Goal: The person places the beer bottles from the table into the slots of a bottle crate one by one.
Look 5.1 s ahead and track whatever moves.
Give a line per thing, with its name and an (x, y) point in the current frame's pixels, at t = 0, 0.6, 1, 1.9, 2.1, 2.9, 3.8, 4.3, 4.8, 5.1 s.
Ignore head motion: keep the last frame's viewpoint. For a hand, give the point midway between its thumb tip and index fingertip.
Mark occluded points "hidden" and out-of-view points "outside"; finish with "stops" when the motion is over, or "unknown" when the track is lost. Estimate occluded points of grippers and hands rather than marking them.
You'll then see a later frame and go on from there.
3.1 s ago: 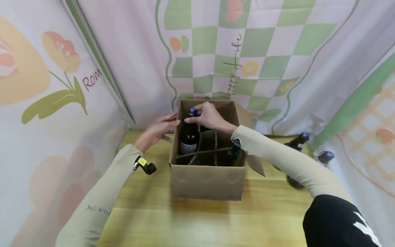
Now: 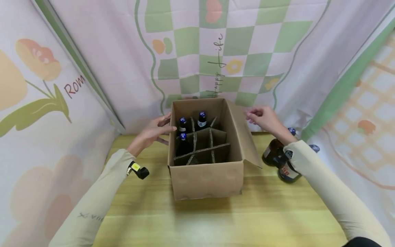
brown beer bottle with blue cap: (275, 151) (277, 151) (277, 149) (266, 142) (265, 142) (265, 141) (263, 141) (271, 133) (273, 121) (273, 115)
right hand: (255, 114) (288, 129) (294, 129) (279, 126) (279, 125) (276, 126) (282, 119) (297, 105) (301, 88) (299, 79)

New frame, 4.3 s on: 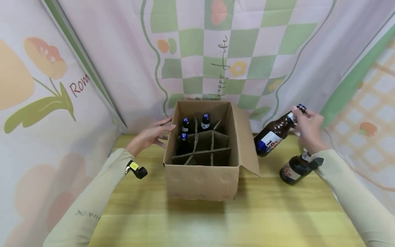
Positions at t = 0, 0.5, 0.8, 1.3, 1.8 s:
brown beer bottle with blue cap: (275, 134) (278, 121) (279, 114) (269, 106) (259, 103)
right hand: (301, 108) (305, 91) (304, 81) (293, 71) (282, 66)

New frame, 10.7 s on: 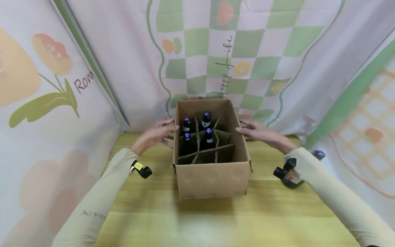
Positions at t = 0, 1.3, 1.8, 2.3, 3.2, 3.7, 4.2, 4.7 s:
brown beer bottle with blue cap: (297, 174) (299, 173) (290, 163) (283, 153) (280, 155) (280, 155) (279, 148) (280, 132)
right hand: (246, 124) (315, 155) (307, 145) (300, 136) (297, 139) (300, 135) (299, 126) (303, 111)

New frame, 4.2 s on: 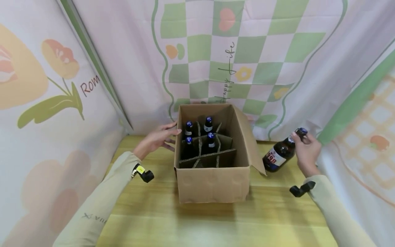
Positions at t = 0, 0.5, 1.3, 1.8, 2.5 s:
brown beer bottle with blue cap: (281, 153) (282, 138) (280, 114) (261, 107) (246, 113)
right hand: (302, 131) (306, 116) (307, 85) (286, 76) (263, 83)

